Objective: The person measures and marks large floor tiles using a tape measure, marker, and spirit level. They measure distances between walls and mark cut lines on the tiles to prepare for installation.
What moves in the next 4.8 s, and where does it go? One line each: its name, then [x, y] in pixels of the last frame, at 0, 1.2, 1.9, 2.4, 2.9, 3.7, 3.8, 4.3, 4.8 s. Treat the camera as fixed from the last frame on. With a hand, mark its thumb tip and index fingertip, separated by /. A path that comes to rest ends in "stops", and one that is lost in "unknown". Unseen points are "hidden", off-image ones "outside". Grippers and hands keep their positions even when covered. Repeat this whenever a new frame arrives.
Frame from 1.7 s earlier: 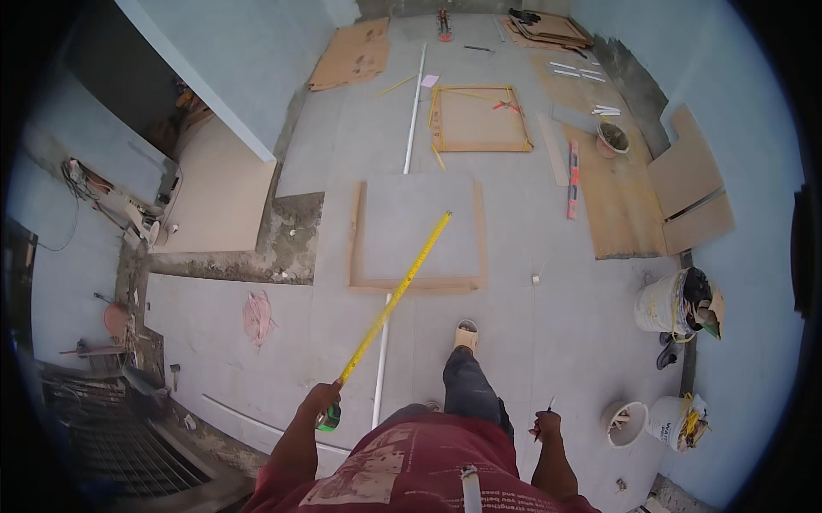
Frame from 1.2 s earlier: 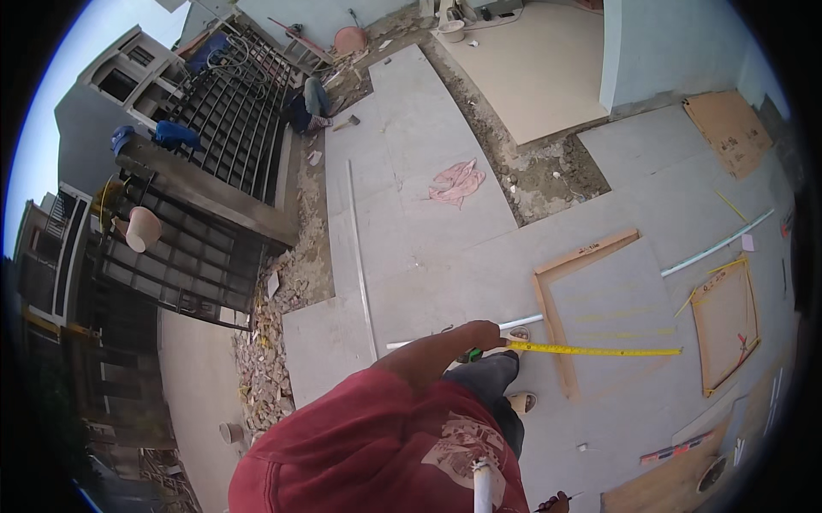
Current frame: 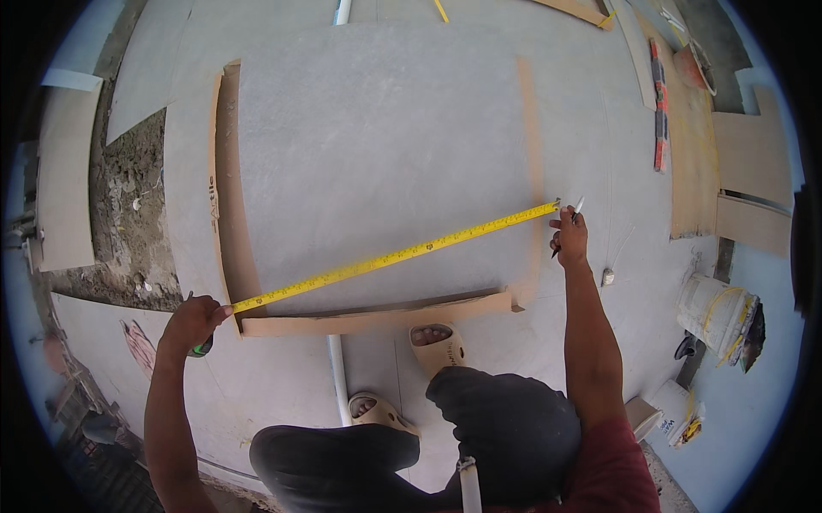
green and black tape measure with yellow blade: [200, 345] [243, 313] [210, 282] stops
black marker with white cap: [573, 218] [551, 201] [518, 162] [299, 225] [296, 231] [324, 220] [308, 224] [294, 233] [398, 229]
left hand: [229, 309]/[214, 325] [273, 276]/[256, 286] [262, 250]/[242, 266] [263, 244]/[245, 254] stops
right hand: [565, 207]/[565, 209] [540, 201]/[542, 214] [523, 147]/[508, 160] [277, 233]/[281, 233] [276, 237]/[277, 236] [295, 225]/[298, 222] [285, 230]/[288, 227] [276, 239]/[277, 237] [396, 231]/[400, 222]

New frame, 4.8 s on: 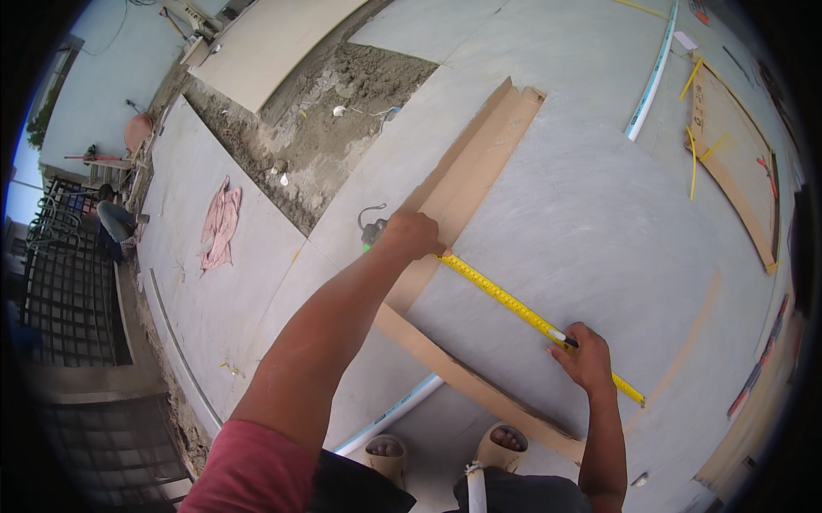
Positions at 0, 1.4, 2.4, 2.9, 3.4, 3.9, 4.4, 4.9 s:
green and black tape measure with yellow blade: [374, 235] [416, 193] [417, 199] [404, 471] outside outside [184, 438] [164, 364]
black marker with white cap: [564, 339] [594, 224] [552, 230] [620, 481] outside outside [184, 423] [171, 357]
left hand: [447, 257]/[417, 250] [479, 200]/[460, 187] [484, 200]/[462, 190] [468, 434]/[431, 452] outside outside [206, 510]/outside outside
right hand: [561, 339]/[570, 335] [579, 208]/[568, 214] [532, 213]/[528, 218] [601, 475]/[597, 482] outside outside [182, 444]/[196, 432] [168, 371]/[175, 358]

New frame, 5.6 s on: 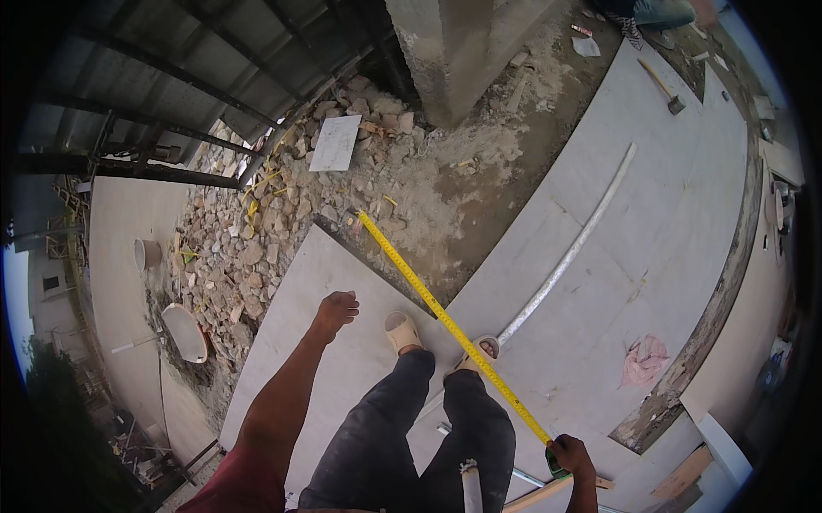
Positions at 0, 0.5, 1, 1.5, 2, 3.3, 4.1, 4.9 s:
green and black tape measure with yellow blade: [557, 460] [579, 353] [581, 271] [580, 262] [582, 269] [582, 269] [567, 270] [565, 267]
black marker with white cap: [582, 397] [571, 347] [578, 257] [582, 240] [584, 246] hidden hidden [543, 153]
left hand: [351, 296]/[353, 300] [415, 211]/[421, 211] [459, 167]/[461, 171] [478, 158]/[481, 161] [527, 197]/[522, 203] [544, 206]/[534, 208] stops
right hand: [551, 444]/[558, 448] [565, 346]/[571, 353] [577, 263]/[582, 270] [581, 251]/[587, 252] [582, 255]/[587, 257] [585, 248]/[591, 254] [583, 256]/[589, 262] [534, 148]/[535, 159]

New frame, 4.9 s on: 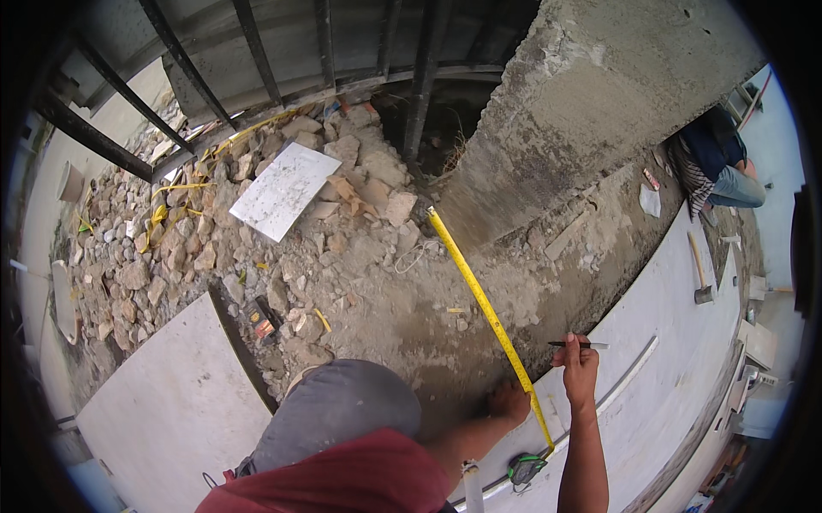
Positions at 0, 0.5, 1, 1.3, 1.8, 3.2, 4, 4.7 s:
green and black tape measure with yellow blade: [524, 469] hidden hidden hidden hidden [503, 464] [502, 466] [510, 463]
black marker with white cap: [578, 345] [491, 288] [485, 287] [484, 287] [487, 288] [541, 409] [530, 403] [534, 446]
right hand: [572, 336]/[560, 346] [480, 280]/[481, 275] [470, 279]/[472, 274] [468, 279]/[469, 274] [476, 280]/[474, 276] [535, 403]/[534, 398] [525, 401]/[524, 394] [523, 445]/[540, 436]

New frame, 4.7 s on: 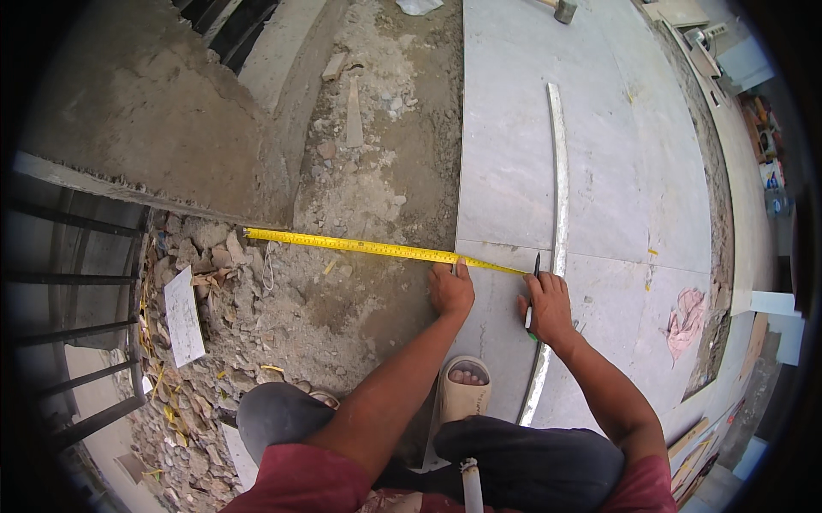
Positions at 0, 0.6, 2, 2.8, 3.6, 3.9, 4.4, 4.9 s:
green and black tape measure with yellow blade: [532, 324] [540, 312] [550, 307] [552, 308] [553, 319] [548, 321] [541, 330] [540, 329]
black marker with white cap: [533, 290] [553, 283] hidden hidden [561, 290] [552, 292] [544, 298] [542, 300]
left hand: [462, 261]/[447, 268] [472, 255]/[455, 262] [487, 250]/[475, 256] [487, 251]/[472, 257] [484, 255]/[470, 262] [477, 258]/[461, 266] [469, 262]/[451, 269] [466, 266]/[447, 271]
right hand: [521, 300]/[528, 277] [530, 323]/[547, 271] [549, 315]/[557, 267] [549, 316]/[557, 267] [551, 318]/[549, 274] [546, 326]/[546, 277] [542, 331]/[539, 283] [543, 338]/[538, 287]

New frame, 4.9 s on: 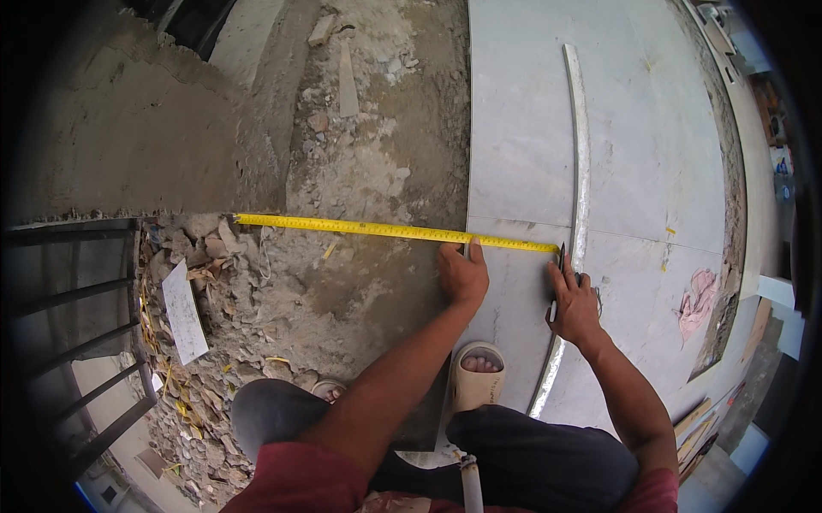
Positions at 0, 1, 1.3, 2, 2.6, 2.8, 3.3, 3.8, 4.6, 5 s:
green and black tape measure with yellow blade: [555, 312] outside hidden hidden outside outside outside outside outside outside
black marker with white cap: [557, 280] outside hidden hidden outside outside outside outside outside hidden
left hand: [476, 242]/[456, 248] outside outside unknown

